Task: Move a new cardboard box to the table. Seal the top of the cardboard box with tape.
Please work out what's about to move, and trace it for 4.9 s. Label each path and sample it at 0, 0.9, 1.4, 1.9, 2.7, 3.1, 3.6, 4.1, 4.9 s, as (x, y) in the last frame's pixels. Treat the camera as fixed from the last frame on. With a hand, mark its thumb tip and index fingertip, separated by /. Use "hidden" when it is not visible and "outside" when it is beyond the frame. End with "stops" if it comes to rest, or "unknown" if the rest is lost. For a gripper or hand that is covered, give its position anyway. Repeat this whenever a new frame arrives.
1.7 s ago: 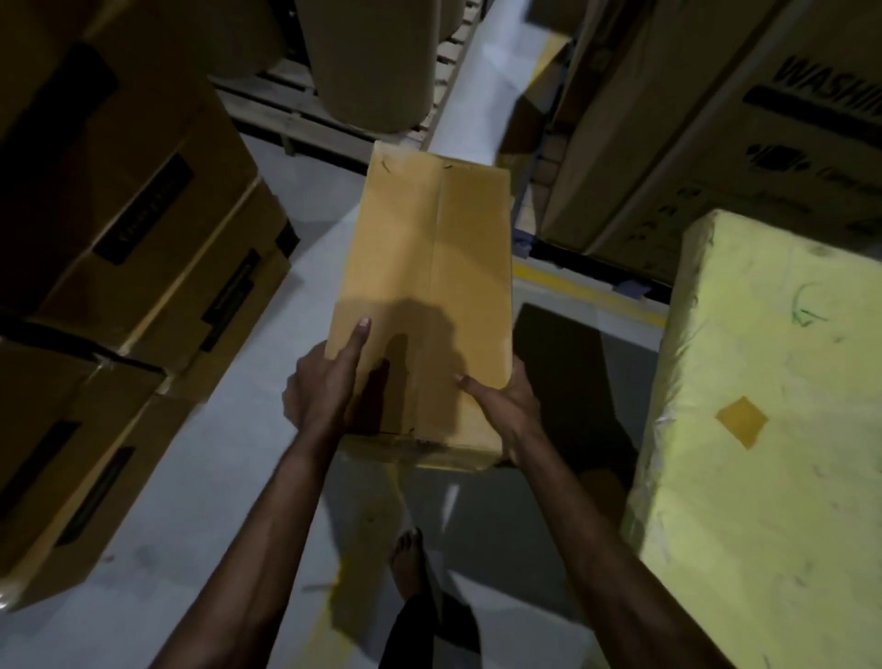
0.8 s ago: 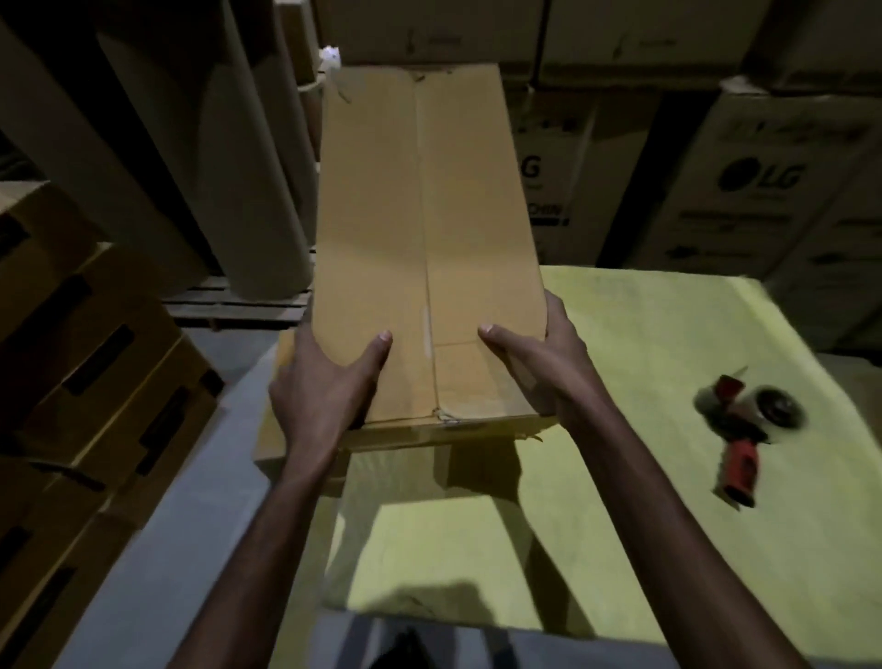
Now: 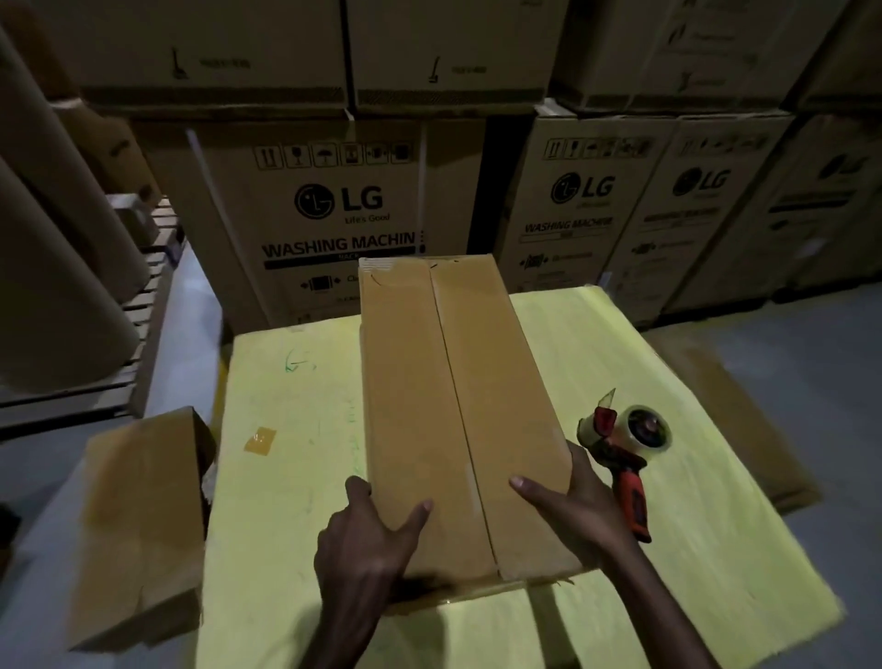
long brown cardboard box: (458, 414) (435, 444) (450, 473) (453, 492) (466, 480) stops
red and black tape dispenser: (623, 452) (628, 439) (619, 455) (645, 475) (592, 422) (607, 409) (517, 348) (524, 303) (507, 347)
left hand: (426, 492)/(372, 495) (453, 454)/(400, 419) (470, 522)/(427, 465) (478, 576)/(428, 517) (509, 407)/(508, 420) (491, 434)/(505, 439) (441, 356)/(452, 365) (444, 295)/(447, 300) (441, 295)/(441, 301)
right hand: (514, 481)/(548, 443) (620, 465)/(627, 479) (596, 503)/(602, 519) (629, 529)/(635, 537) (615, 485)/(625, 464) (636, 475)/(638, 450) (535, 423)/(555, 389) (530, 369)/(555, 348) (495, 424)/(520, 401)

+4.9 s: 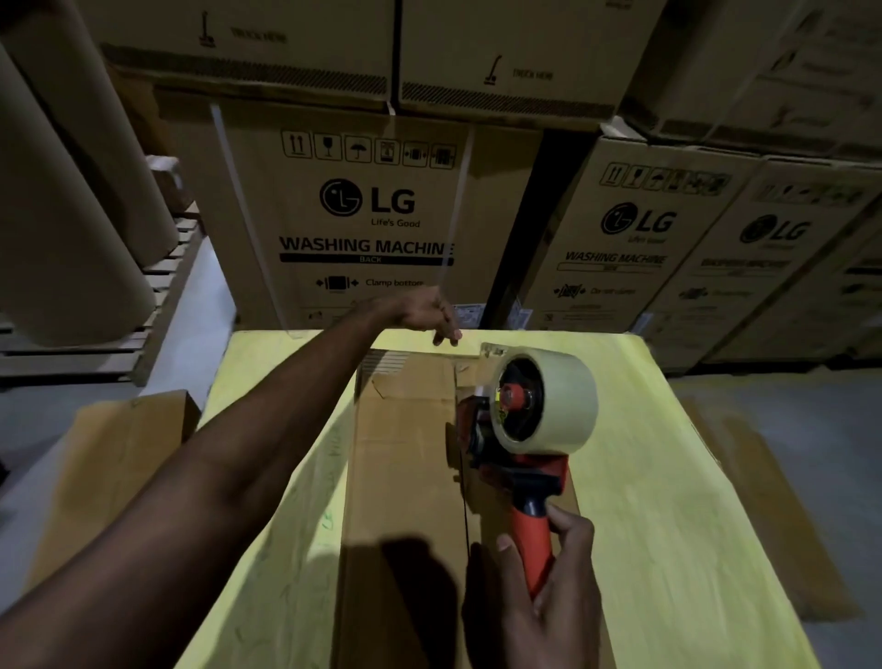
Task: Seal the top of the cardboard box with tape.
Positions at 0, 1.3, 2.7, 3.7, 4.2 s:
red and black tape dispenser: (524, 441) (515, 442) (516, 497) (502, 540) (510, 569)
left hand: (456, 337)/(455, 345) (454, 351)/(451, 350) (460, 361)/(441, 373) (467, 445)/(480, 398) (448, 509)/(476, 473)
right hand: (492, 544)/(529, 523) (480, 540)/(521, 515) (509, 622)/(523, 541) (498, 647)/(508, 576) outside/(530, 587)

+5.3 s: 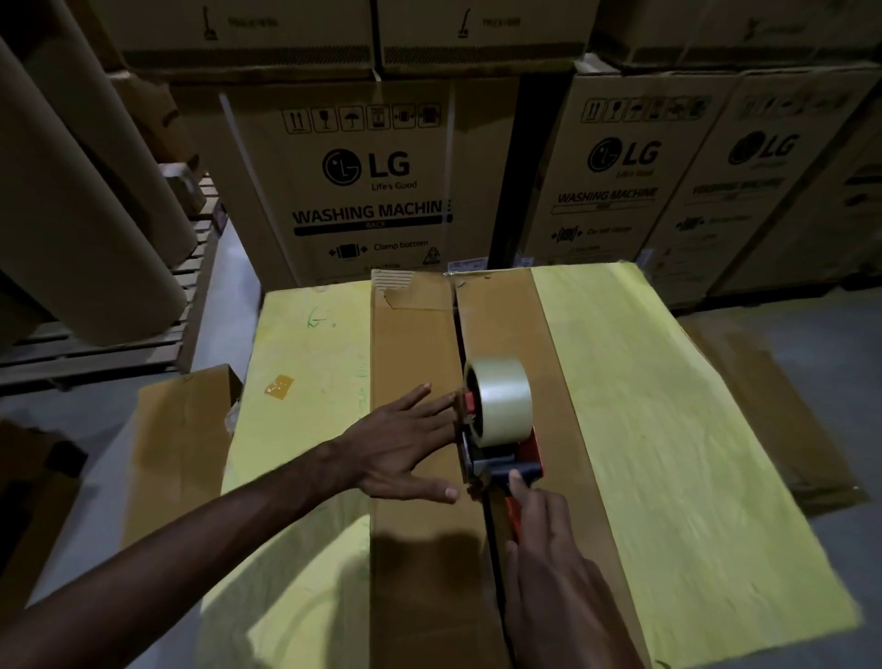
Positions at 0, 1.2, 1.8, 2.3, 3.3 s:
long brown cardboard box: (480, 455) (480, 455) (480, 455) (480, 455) (503, 400)
red and black tape dispenser: (500, 435) (540, 545) (539, 646) outside (540, 552)
left hand: (458, 491)/(480, 414) (485, 520)/(508, 452) (471, 542)/(501, 474) (478, 642)/(499, 512) (475, 628)/(521, 456)
right hand: (495, 529)/(509, 452) (562, 667)/(571, 587) outside outside (545, 655)/(556, 583)

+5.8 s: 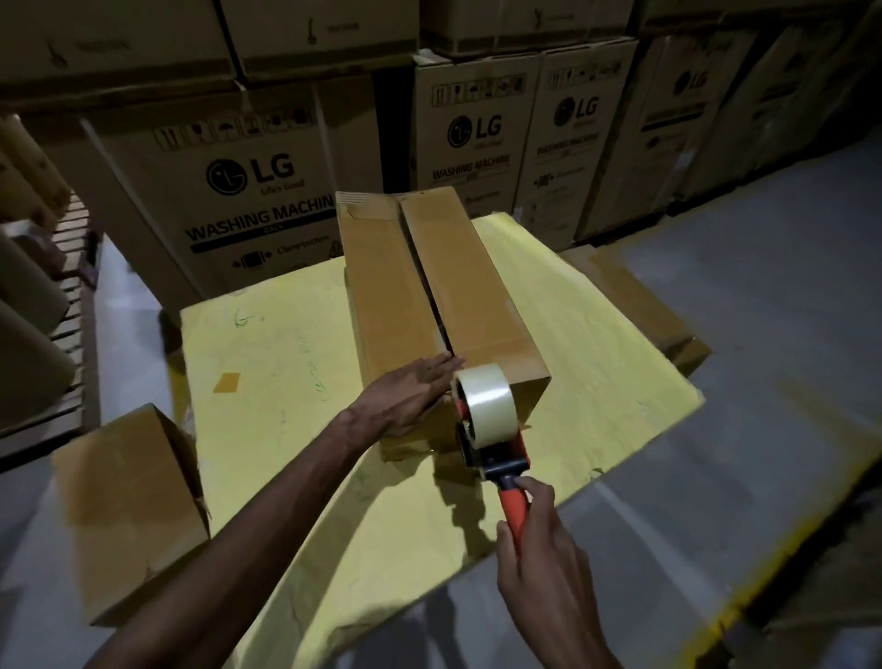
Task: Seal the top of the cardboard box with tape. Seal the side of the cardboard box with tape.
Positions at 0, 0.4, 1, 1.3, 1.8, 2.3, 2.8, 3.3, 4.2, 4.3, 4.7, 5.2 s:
long brown cardboard box: (434, 306) (434, 306) (434, 306) (434, 306) (434, 306) (434, 306) (455, 253) (448, 262) (432, 273) stops
red and black tape dispenser: (491, 435) (487, 460) (491, 420) (491, 411) (486, 409) (509, 465) (579, 386) (591, 299) (527, 279) (517, 277) (508, 255) (431, 299)
left hand: (451, 394)/(464, 361) (446, 402)/(473, 373) (440, 376)/(472, 346) (436, 371)/(471, 341) (432, 364)/(469, 337) (452, 382)/(463, 337) (465, 352)/(470, 321) (457, 375)/(454, 318) (451, 255)/(471, 275) (447, 263)/(474, 286) (455, 317)/(461, 315) (383, 357)/(397, 359)
right hand: (495, 518)/(512, 478) (461, 494)/(475, 489) (478, 464)/(482, 460) (472, 456)/(477, 457) (457, 440)/(462, 449) (474, 490)/(481, 508) (543, 403)/(542, 429) (561, 325)/(563, 337) (529, 320)/(542, 327) (523, 318)/(534, 324) (510, 302)/(520, 312) (467, 322)/(451, 313)

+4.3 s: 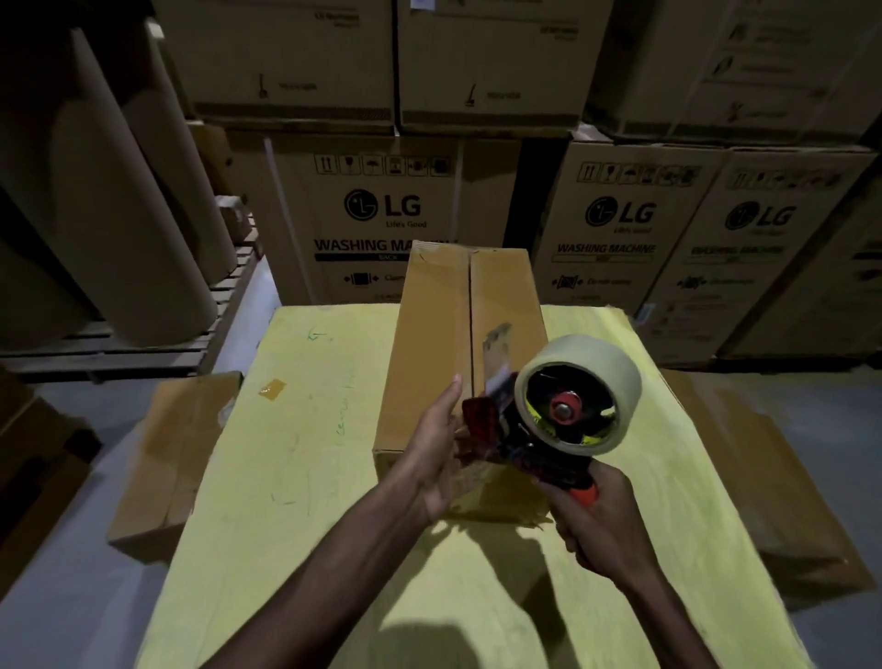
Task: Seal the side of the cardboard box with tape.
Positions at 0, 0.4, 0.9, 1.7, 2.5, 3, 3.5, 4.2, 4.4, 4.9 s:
red and black tape dispenser: (551, 422) (545, 393) (440, 408) (537, 407) (557, 403) (536, 413) (546, 417) (515, 442) (499, 444) (483, 440)
left hand: (467, 377)/(499, 410) (457, 440)/(465, 440) (377, 445)/(390, 452) (344, 428)/(352, 445) (358, 431)/(363, 447) (366, 442)/(374, 455) (367, 450)/(338, 449) (415, 473)/(410, 433) (412, 476)/(413, 438) (404, 462)/(408, 440)
right hand: (539, 476)/(550, 491) (525, 452)/(534, 470) (466, 453)/(460, 430) (568, 441)/(579, 436) (592, 450)/(589, 434) (588, 453)/(583, 446) (592, 460)/(582, 442) (570, 460)/(559, 421) (552, 458)/(527, 402) (533, 451)/(498, 394)

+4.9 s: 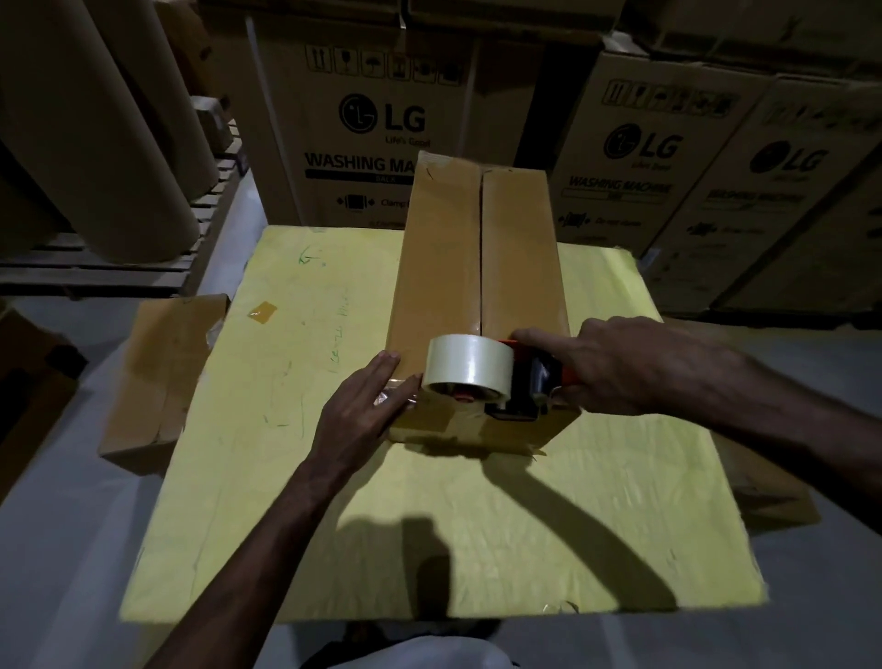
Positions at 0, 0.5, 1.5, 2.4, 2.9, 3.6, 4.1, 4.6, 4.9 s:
red and black tape dispenser: (491, 375) (553, 382) (600, 384) (649, 400) (606, 412) (606, 426) (590, 418) (626, 411) (629, 418)
left hand: (403, 393)/(408, 371) (402, 391)/(409, 360) (467, 408)/(493, 370) (533, 426)/(541, 372) (541, 418)/(556, 365) (539, 409)/(551, 372) (514, 419)/(560, 387) (537, 423)/(567, 371) (538, 420)/(539, 358)
right hand: (544, 389)/(510, 328) (611, 398)/(572, 329) (665, 400)/(623, 334) (688, 427)/(684, 392) (610, 446)/(613, 445) (621, 458)/(630, 469) (609, 457)/(628, 472) (640, 457)/(647, 470) (602, 436)/(603, 448)

